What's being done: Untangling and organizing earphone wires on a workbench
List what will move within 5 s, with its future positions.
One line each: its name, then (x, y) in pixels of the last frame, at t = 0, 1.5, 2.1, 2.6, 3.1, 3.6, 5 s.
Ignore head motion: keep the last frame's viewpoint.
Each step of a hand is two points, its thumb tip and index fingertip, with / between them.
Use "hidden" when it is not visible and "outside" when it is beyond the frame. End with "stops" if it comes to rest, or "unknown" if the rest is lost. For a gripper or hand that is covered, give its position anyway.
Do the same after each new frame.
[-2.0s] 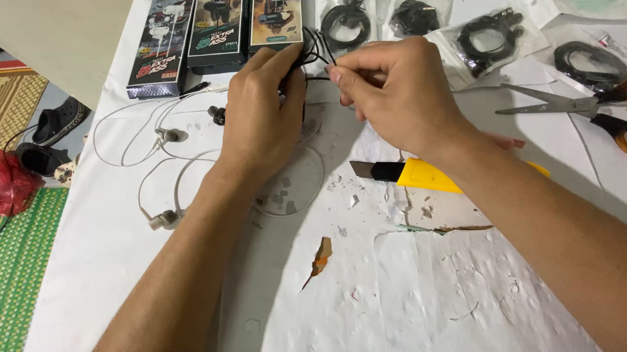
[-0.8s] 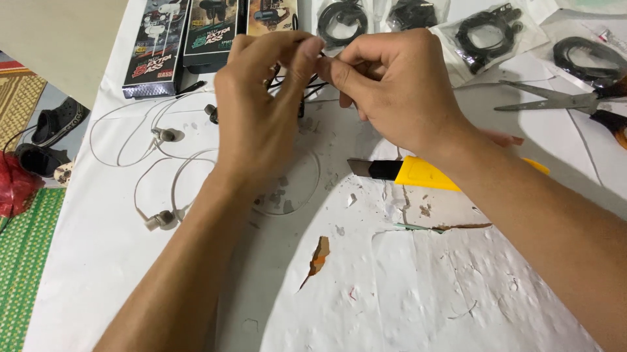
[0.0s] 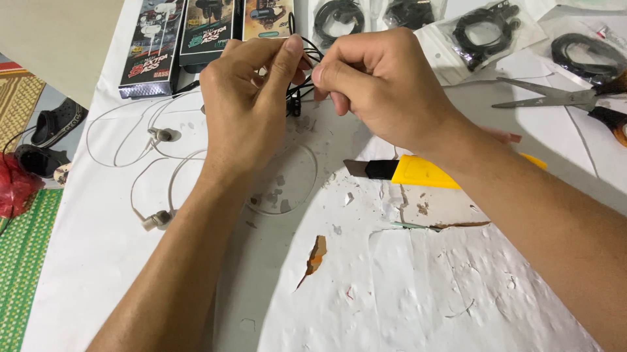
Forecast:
left hand: (296, 39)/(308, 78) (296, 48)/(297, 89) (306, 46)/(298, 57) (299, 43)/(296, 47) (287, 38)/(284, 57) (283, 37)/(285, 49) (286, 37)/(286, 41)
right hand: (316, 70)/(322, 102) (311, 95)/(345, 117) (309, 90)/(325, 114) (306, 86)/(317, 112) (311, 83)/(328, 112) (312, 76)/(331, 106) (314, 69)/(324, 108)

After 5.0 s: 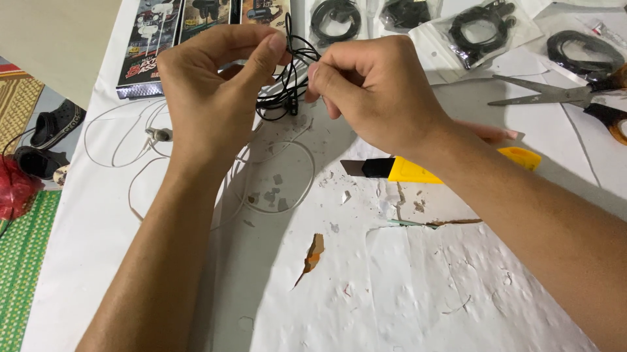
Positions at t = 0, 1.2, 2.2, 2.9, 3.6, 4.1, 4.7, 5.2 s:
left hand: (281, 35)/(281, 40) (256, 17)/(246, 76) (240, 26)/(249, 15) (247, 28)/(248, 22) (244, 38)/(254, 36) (247, 54)/(250, 61) (245, 54)/(247, 60) (247, 42)/(254, 48)
right hand: (310, 67)/(320, 106) (316, 78)/(325, 108) (316, 81)/(330, 111) (316, 82)/(324, 110) (316, 84)/(332, 112) stops

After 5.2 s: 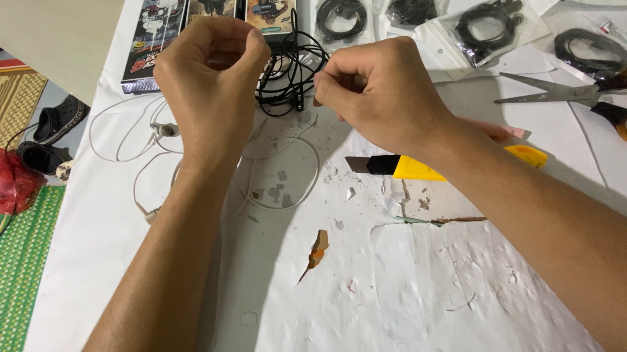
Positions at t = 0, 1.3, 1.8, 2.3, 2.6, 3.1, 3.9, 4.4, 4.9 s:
left hand: (253, 38)/(260, 44) (257, 45)/(270, 47) (269, 41)/(275, 38) (264, 37)/(276, 45) (278, 30)/(257, 70) (305, 51)/(305, 55) (307, 49)/(272, 86) (285, 41)/(283, 55) (285, 35)/(280, 45)
right hand: (321, 81)/(338, 109) (322, 83)/(340, 111) (320, 80)/(343, 110) (318, 81)/(338, 107) (320, 80)/(340, 107) (319, 82)/(332, 101) (325, 53)/(328, 66) (322, 50)/(325, 62) (322, 53)/(326, 60)

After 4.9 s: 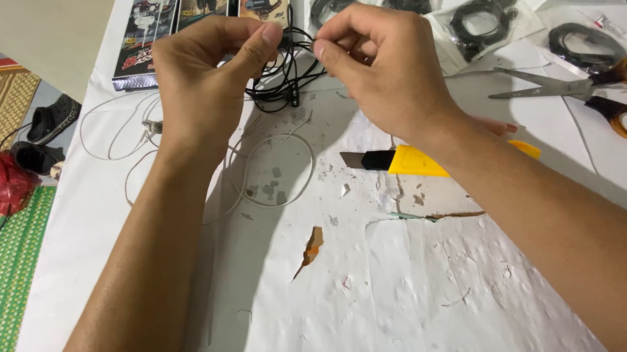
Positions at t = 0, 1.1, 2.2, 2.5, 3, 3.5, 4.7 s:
left hand: (278, 28)/(272, 38) (286, 27)/(293, 71) (282, 28)/(287, 68) (282, 28)/(286, 72) (247, 17)/(264, 39) (258, 7)/(270, 67) (306, 36)/(308, 63)
right hand: (315, 46)/(320, 54) (318, 65)/(320, 87) (310, 69)/(319, 100) (311, 68)/(321, 100) (322, 64)/(333, 91) (321, 59)/(329, 84) (314, 58)/(329, 84)

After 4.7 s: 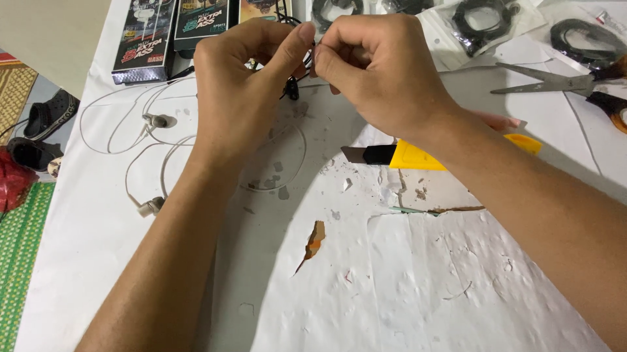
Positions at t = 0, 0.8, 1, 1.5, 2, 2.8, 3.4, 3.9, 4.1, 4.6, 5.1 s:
left hand: (308, 28)/(309, 56) (297, 29)/(294, 57) (303, 33)/(300, 56) (295, 32)/(293, 56) (297, 44)/(293, 67) (282, 44)/(283, 69) (274, 24)/(288, 62) (280, 17)/(292, 45) (290, 18)/(299, 20) (274, 9)/(280, 15) (278, 9)/(286, 7)
right hand: (316, 52)/(331, 77) (309, 58)/(321, 73) (311, 67)/(326, 79) (304, 66)/(317, 82) (311, 75)/(345, 90) (307, 82)/(330, 95) (309, 81)/(326, 97) (308, 71)/(327, 91) (308, 66)/(324, 85) (307, 48)/(318, 71) (310, 51)/(316, 72)

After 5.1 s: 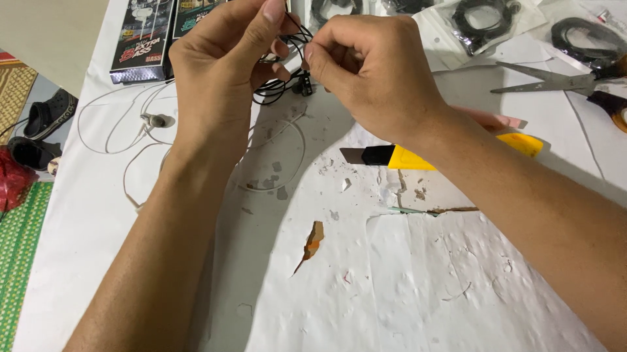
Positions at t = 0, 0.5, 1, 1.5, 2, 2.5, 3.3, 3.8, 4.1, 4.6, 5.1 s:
black wired earphones: (284, 62) (284, 61) (294, 58) (291, 52) (290, 58) (296, 63) (297, 60) stops
left hand: (278, 7)/(286, 6) (276, 13)/(283, 19) (309, 34)/(310, 36) (299, 26)/(307, 38) (297, 27)/(301, 53) (299, 35)/(305, 63) (300, 37)/(304, 59) (300, 43)/(300, 63) (302, 45)/(305, 63) (298, 34)/(299, 56) (302, 36)/(300, 61)
right hand: (310, 50)/(316, 72) (307, 57)/(312, 77) (314, 62)/(328, 82) (315, 43)/(313, 46) (315, 43)/(314, 43) (311, 45)/(312, 51) (311, 48)/(311, 53) (313, 56)/(314, 64) (314, 59)/(316, 66) stops

